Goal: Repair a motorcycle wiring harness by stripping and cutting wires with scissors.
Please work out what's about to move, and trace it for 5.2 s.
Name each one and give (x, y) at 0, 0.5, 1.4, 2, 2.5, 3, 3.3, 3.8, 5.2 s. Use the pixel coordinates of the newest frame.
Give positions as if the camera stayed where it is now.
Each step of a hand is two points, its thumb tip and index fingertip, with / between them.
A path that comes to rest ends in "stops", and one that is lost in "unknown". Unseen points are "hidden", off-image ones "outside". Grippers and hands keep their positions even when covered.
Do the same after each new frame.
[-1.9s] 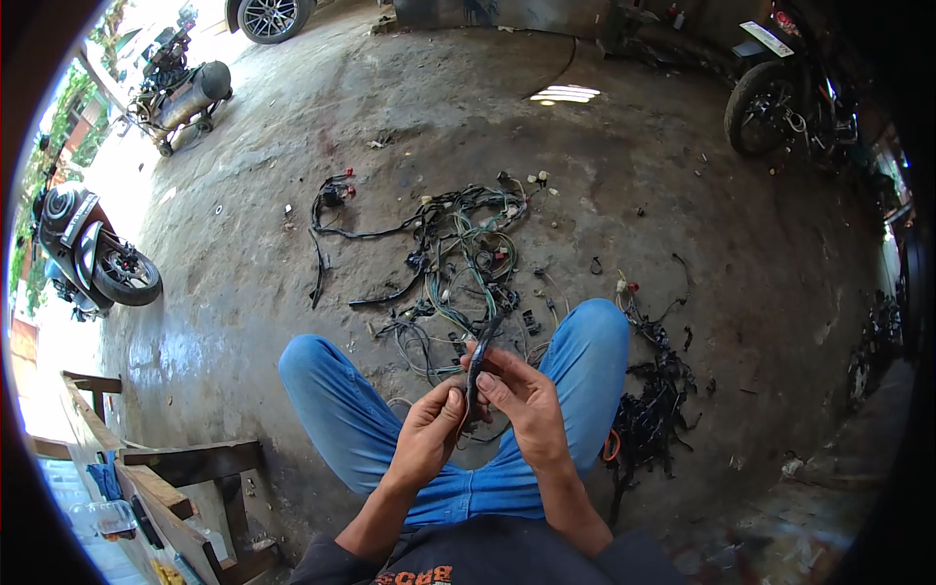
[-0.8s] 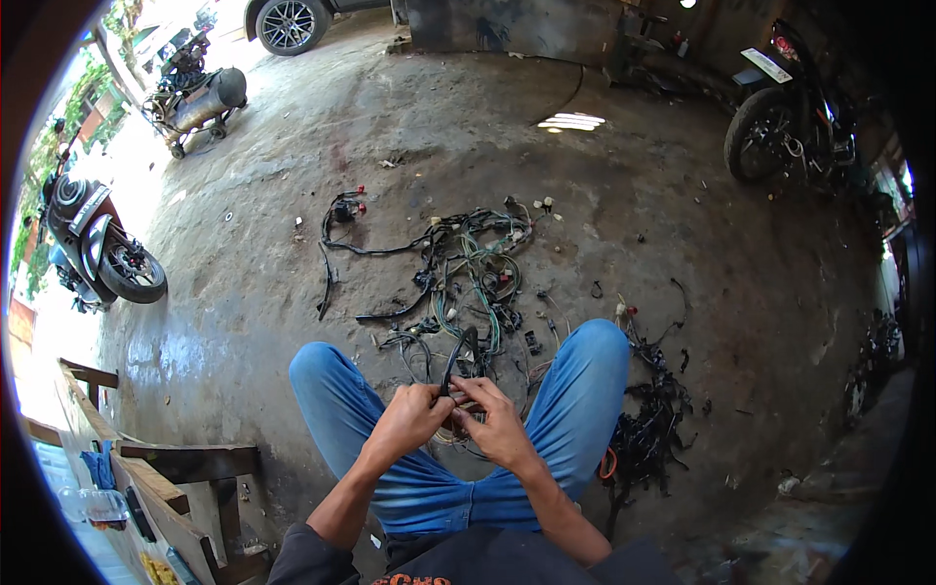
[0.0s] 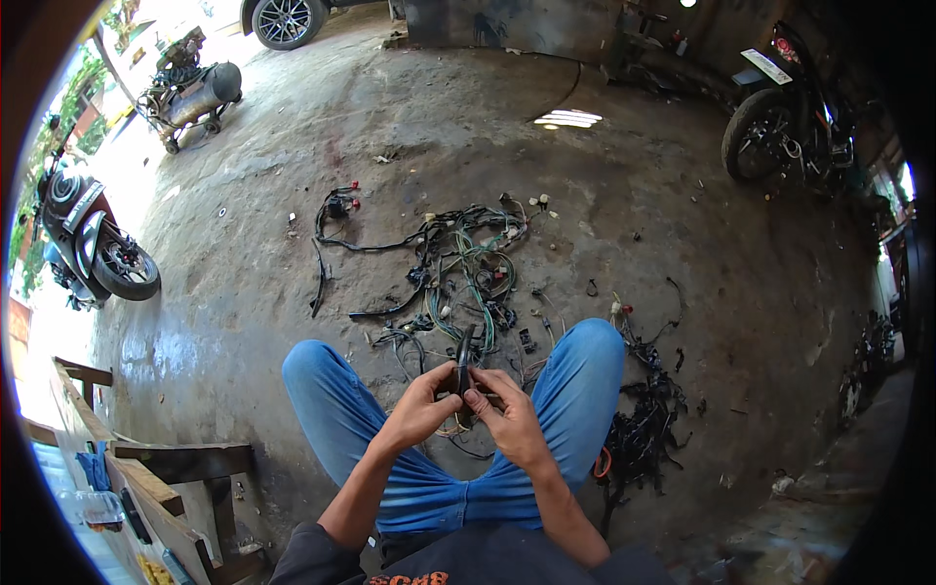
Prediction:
motorcycle wiring harness: (467, 325) (467, 328) (472, 333) (463, 331) (467, 328) (452, 326) (446, 328) (493, 329) (501, 322)
orange-handled scissors: (601, 464) (601, 464) (601, 464) (601, 464) (601, 465) (601, 466) (601, 466) (596, 469) (523, 447)
left hand: (464, 401)/(473, 376) (465, 393)/(472, 390) (445, 393)/(442, 411) (432, 378)/(449, 365) (443, 370)/(456, 370) (436, 367)/(449, 364) (430, 368)/(445, 366) (494, 373)/(506, 352) (511, 396)/(518, 369)
right hand: (468, 396)/(469, 369) (468, 400)/(470, 374) (460, 415)/(463, 387) (655, 396)/(660, 382) (599, 450)/(608, 443) (596, 452)/(609, 440) (604, 453)/(606, 454) (636, 464)/(578, 463) (547, 434)/(505, 446)

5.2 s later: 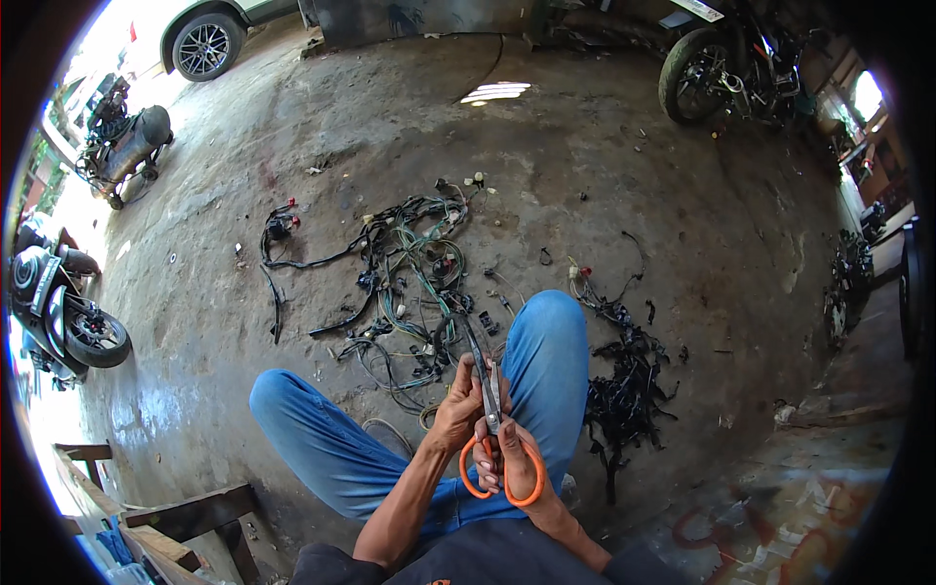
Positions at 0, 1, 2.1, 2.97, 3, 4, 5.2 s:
motorcycle wiring harness: (450, 313) (445, 311) (444, 317) (442, 303) (443, 303) (469, 307) (472, 295)
orange-handled scissors: (497, 436) (496, 438) (587, 406) (499, 433) (499, 433) (517, 450) (520, 445)
left hand: (476, 386)/(477, 357) (454, 348)/(492, 356) (456, 374)/(484, 394) (444, 355)/(483, 354) (445, 357)/(482, 357) (488, 391)/(503, 398) (499, 362)/(514, 370)
right hand: (516, 420)/(478, 438) (511, 431)/(481, 448) (612, 413)/(552, 406) (508, 434)/(475, 442) (508, 433)/(475, 442) (547, 435)/(501, 465) (539, 436)/(506, 457)

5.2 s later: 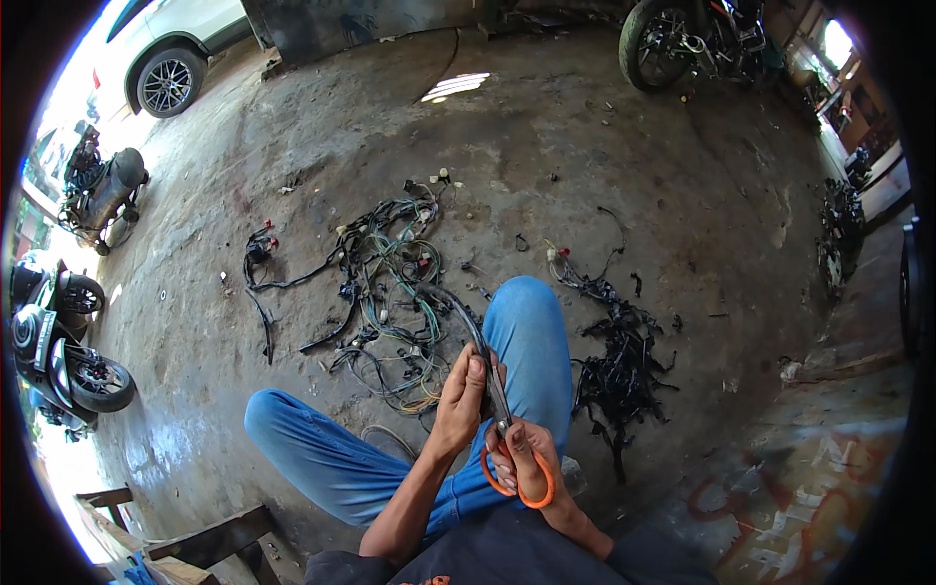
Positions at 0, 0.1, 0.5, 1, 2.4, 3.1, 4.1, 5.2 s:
motorcycle wiring harness: (436, 292) (438, 290) (444, 302) (451, 304) (410, 321) (425, 289) (434, 282) (448, 282)
orange-handled scissors: (506, 437) (510, 436) (575, 413) (523, 436) (507, 434) (531, 444) (537, 433) (563, 441)
left hand: (471, 356)/(490, 363) (495, 382)/(504, 380) (463, 353)/(494, 343) (476, 352)/(506, 332) (416, 358)/(450, 344) (414, 374)/(438, 356) (436, 361)/(450, 333) (550, 380)/(543, 393)
right hand: (518, 427)/(491, 451) (540, 413)/(506, 444) (604, 418)/(542, 420) (538, 427)/(499, 447) (480, 457)/(504, 413) (493, 451)/(514, 405) (502, 440)/(509, 401) (582, 422)/(541, 449)

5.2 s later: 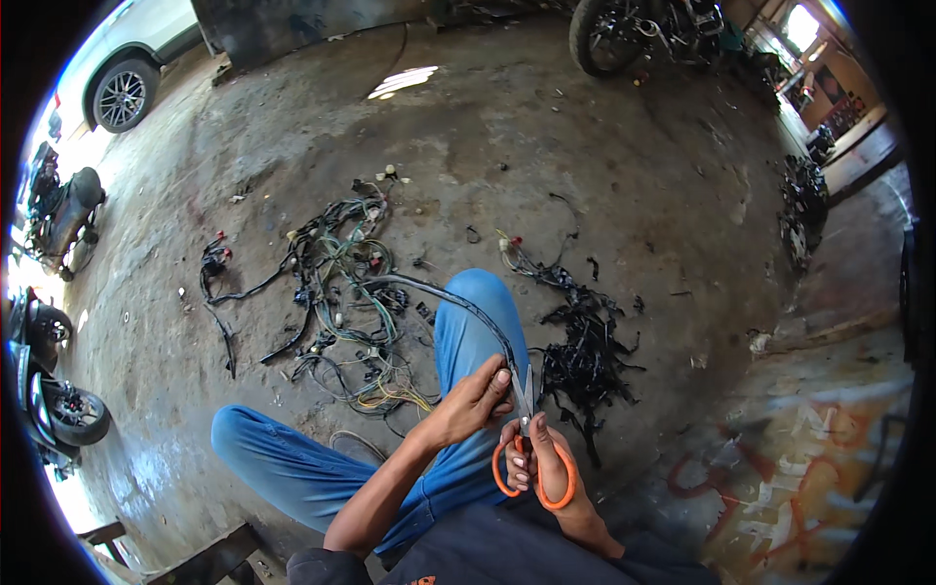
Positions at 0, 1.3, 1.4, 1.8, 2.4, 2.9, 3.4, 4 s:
motorcycle wiring harness: (398, 281) (385, 288) (384, 289) (375, 291) (396, 314) (372, 300) (361, 313) (375, 307)
orange-handled scissors: (528, 434) (545, 424) (545, 424) (539, 428) (534, 434) (526, 449) (500, 444) (525, 424)
left hand: (509, 373)/(504, 386) (519, 383)/(512, 391) (519, 384)/(512, 389) (520, 393)/(512, 398) (506, 397)/(511, 393) (444, 345)/(462, 322) (437, 349)/(444, 342) (401, 405)/(405, 388)
right hand: (546, 413)/(507, 443) (541, 415)/(533, 440) (542, 415)/(534, 441) (546, 417)/(526, 443) (551, 411)/(522, 448) (552, 424)/(520, 471) (498, 444)/(491, 455) (543, 411)/(508, 435)

